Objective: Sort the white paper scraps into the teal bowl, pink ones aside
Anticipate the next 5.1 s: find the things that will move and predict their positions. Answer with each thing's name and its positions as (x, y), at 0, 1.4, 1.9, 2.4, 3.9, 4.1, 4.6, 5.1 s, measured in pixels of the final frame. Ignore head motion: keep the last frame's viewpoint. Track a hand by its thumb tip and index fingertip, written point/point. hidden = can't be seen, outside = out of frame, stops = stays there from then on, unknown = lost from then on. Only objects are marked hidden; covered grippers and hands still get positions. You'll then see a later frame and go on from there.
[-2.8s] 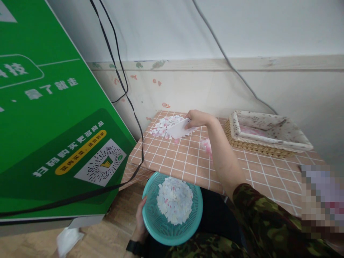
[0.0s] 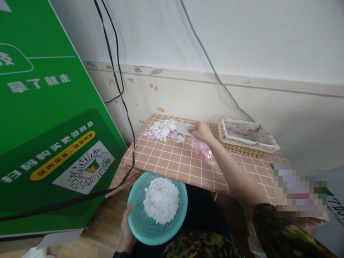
white scraper card: (184, 129) (190, 139) (189, 139) (188, 140) (189, 142) (189, 150) (184, 151) (187, 158)
small clump of white paper scraps: (180, 139) (179, 142) (178, 142) (178, 142) (179, 146) (177, 148) (176, 153) (171, 159)
right hand: (191, 131)/(191, 132) (196, 142)/(197, 146) (195, 141)/(196, 145) (195, 142)/(197, 146) (194, 144)/(197, 149) (195, 153)/(195, 156) (190, 156)/(187, 157) (194, 162)/(194, 167)

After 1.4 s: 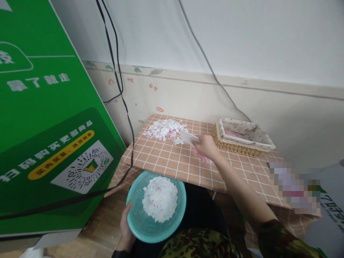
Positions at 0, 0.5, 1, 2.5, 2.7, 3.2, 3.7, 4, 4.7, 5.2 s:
teal plastic bowl: (156, 207) (156, 206) (156, 206) (156, 207) (156, 206) (156, 205) (158, 207) (161, 209) (161, 214) (163, 212)
white scraper card: (189, 138) (188, 138) (187, 139) (188, 141) (188, 149) (183, 150) (186, 156) (185, 157) (183, 156) (186, 156)
small clump of white paper scraps: (178, 141) (177, 142) (177, 141) (178, 145) (177, 147) (175, 152) (171, 157) (169, 157) (169, 152) (171, 152)
left hand: (133, 204)/(135, 200) (131, 204)/(134, 200) (132, 204)/(134, 201) (132, 205)/(135, 200) (132, 204)/(135, 200) (131, 204)/(134, 201) (133, 205)/(137, 199) (134, 204)/(138, 201) (133, 209)/(135, 209) (135, 205)/(139, 204)
right hand: (195, 141)/(196, 145) (194, 141)/(195, 144) (194, 141)/(196, 145) (193, 143)/(195, 148) (194, 152)/(193, 155) (189, 154)/(186, 156) (192, 160)/(192, 166) (191, 161)/(191, 166) (189, 160)/(188, 163) (191, 162)/(187, 158)

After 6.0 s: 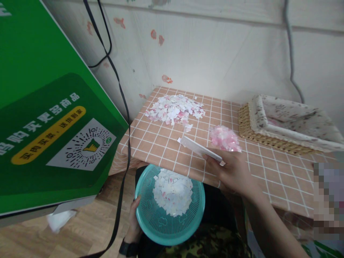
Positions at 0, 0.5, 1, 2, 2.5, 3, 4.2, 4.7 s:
white scraper card: (200, 150) (203, 155) (166, 166) (229, 158) (204, 152) (203, 149) (185, 177) (206, 129)
small clump of white paper scraps: (180, 141) (182, 142) (187, 144) (187, 144) (185, 146) (183, 148) (167, 173) hidden
right hand: (209, 157)/(202, 153) (212, 164)/(204, 157) (180, 187)/(165, 170) (238, 177)/(229, 159) (214, 160)/(207, 157) (213, 158)/(206, 157) (199, 177)/(188, 170) (216, 132)/(214, 133)

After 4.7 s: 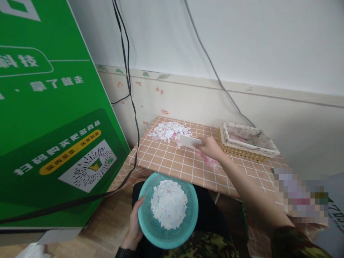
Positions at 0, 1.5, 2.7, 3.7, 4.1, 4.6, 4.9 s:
white scraper card: (190, 142) (186, 143) (188, 143) (187, 143) (189, 149) (188, 152) (189, 153)
right hand: (196, 144)/(196, 145) (191, 145)/(189, 145) (193, 145)/(196, 148) (191, 145)/(195, 148) (193, 150)/(198, 153) (193, 154)/(197, 156) (194, 155)/(196, 157)

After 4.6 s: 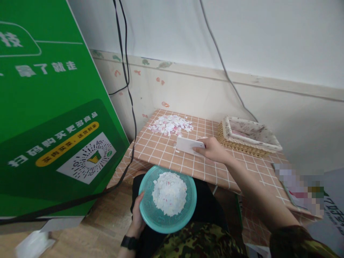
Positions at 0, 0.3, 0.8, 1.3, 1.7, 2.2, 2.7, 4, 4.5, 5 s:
white scraper card: (190, 146) (191, 147) (193, 146) (194, 148) (195, 155) (193, 149) (190, 141) (190, 146) (186, 147) (184, 157)
right hand: (196, 148)/(199, 150) (196, 149)/(198, 151) (199, 148)/(203, 152) (199, 150)/(203, 154) (201, 159)/(196, 158) (200, 154)/(194, 151) (194, 147)/(192, 149) (195, 149)/(193, 151) (192, 150)/(188, 150) (191, 159)/(189, 162)

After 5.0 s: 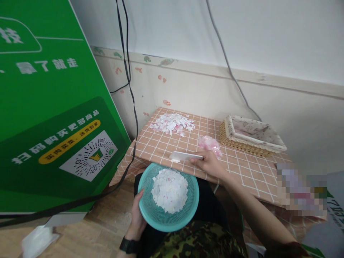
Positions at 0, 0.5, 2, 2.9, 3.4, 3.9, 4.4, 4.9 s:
white scraper card: (186, 156) (194, 149) (170, 149) (186, 132) (196, 129) (194, 131) stops
right hand: (193, 159)/(190, 162) (200, 154)/(196, 154) (180, 155)/(172, 147) (194, 135)/(192, 134) (203, 130)/(200, 129) (202, 133)/(199, 132) (201, 134)/(200, 134) (201, 134)/(201, 135)

